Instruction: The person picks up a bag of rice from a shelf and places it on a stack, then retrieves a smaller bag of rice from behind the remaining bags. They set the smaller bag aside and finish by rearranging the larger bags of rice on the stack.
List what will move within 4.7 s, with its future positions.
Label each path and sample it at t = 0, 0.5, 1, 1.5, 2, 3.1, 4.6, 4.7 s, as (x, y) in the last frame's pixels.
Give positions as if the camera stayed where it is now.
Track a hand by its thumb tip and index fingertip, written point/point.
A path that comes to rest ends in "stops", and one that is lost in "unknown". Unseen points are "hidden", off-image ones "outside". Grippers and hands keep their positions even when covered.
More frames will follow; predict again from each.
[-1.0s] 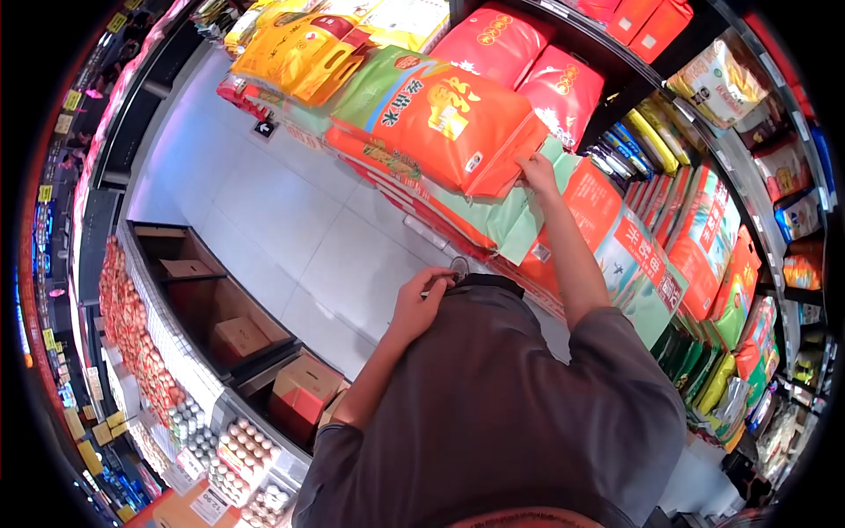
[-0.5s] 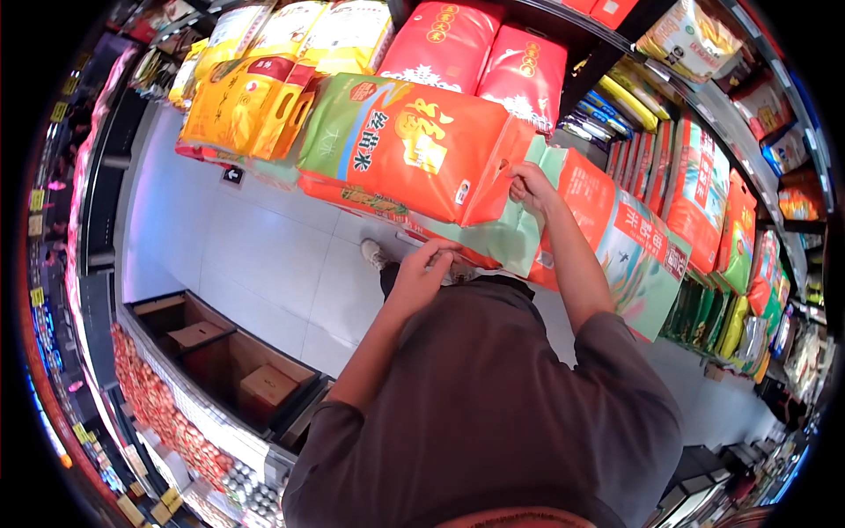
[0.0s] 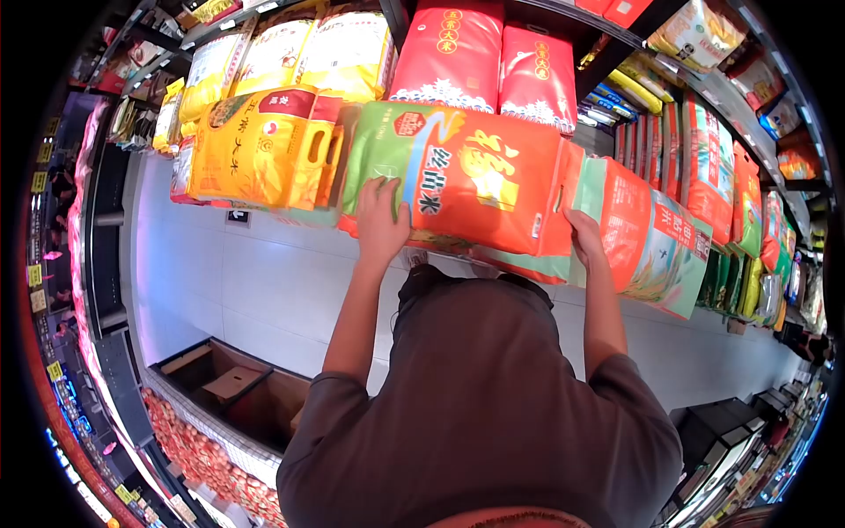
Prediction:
left hand: (404, 203)/(399, 181) (355, 193)/(352, 186) (345, 191)/(359, 186) (340, 224)/(344, 224) (377, 240)/(380, 238) (467, 330)/(478, 317) (575, 268)/(582, 252) (588, 291)/(593, 276)
right hand: (566, 206)/(563, 211) (535, 183)/(542, 163) (408, 148)/(419, 116) (342, 213)/(341, 187) (379, 222)/(380, 210) (471, 333)/(465, 333) (544, 319)/(548, 302) (567, 323)/(573, 302)

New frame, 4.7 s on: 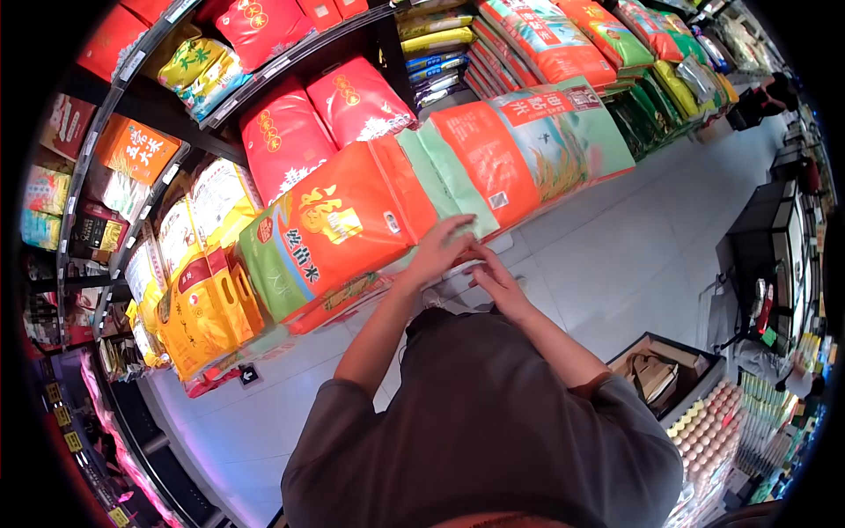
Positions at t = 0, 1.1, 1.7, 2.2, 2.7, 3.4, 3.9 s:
left hand: (467, 234)/(469, 217) (555, 309)/(559, 289) (667, 245)/(684, 212) (661, 133)/(661, 104) (550, 48)/(569, 27) (632, 29)/(623, 5) (595, 113)/(586, 95)
right hand: (469, 275)/(462, 253) (575, 294)/(541, 274) (722, 161)/(696, 118) (711, 120)/(682, 81) (679, 83)/(648, 49) (650, 81)/(622, 57) (595, 117)/(581, 121)

